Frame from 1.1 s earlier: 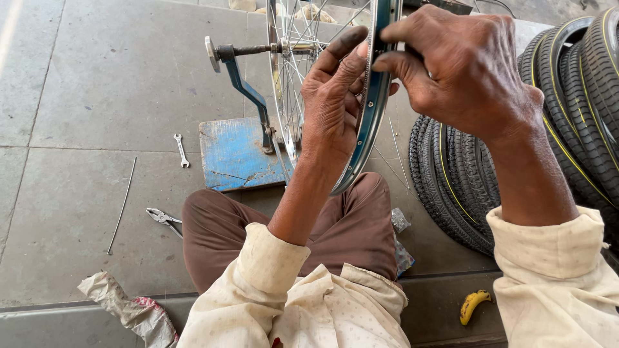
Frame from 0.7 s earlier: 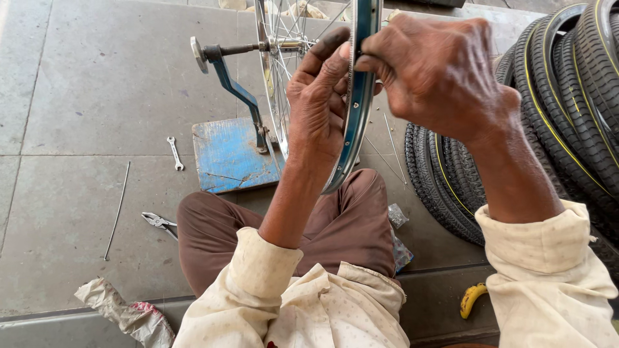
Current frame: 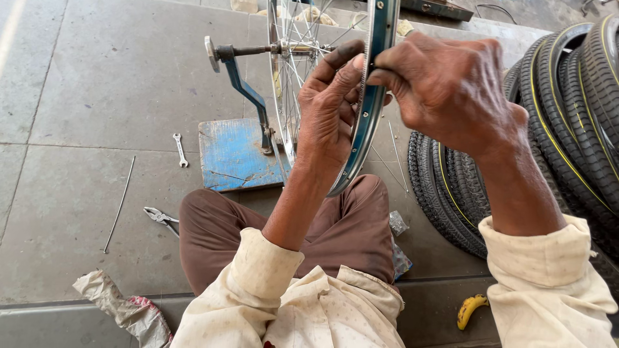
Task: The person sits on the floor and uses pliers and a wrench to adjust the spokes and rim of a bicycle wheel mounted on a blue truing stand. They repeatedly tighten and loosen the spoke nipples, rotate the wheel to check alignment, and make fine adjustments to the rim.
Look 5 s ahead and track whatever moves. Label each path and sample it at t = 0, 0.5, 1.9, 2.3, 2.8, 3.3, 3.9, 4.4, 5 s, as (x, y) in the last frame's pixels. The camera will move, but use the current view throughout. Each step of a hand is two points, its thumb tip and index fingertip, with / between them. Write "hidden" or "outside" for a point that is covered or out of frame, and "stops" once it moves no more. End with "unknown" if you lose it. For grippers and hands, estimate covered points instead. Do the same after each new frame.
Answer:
bicycle wheel with blue and chrome rim: (331, 77) (332, 78) (375, 85) (331, 77) (305, 103) (335, 84) (335, 99) (333, 106) (330, 109)
small brass spoke nipple: hidden hidden hidden hidden hidden hidden (450, 160) (428, 160) (374, 137)
left hand: (355, 68)/(356, 50) (355, 64)/(359, 45) (392, 103)/(340, 112) (312, 123)/(311, 126) (280, 143)/(296, 197) (335, 134)/(332, 130) (358, 124)/(353, 98) (361, 128)/(352, 99) (360, 130)/(354, 102)
right hand: (374, 79)/(386, 64) (384, 63)/(386, 56) (378, 179)/(378, 178) (354, 136)/(356, 120) (372, 146)/(371, 144) (403, 160)/(403, 157) (448, 167)/(452, 157) (417, 163)/(425, 155) (371, 142)/(382, 134)

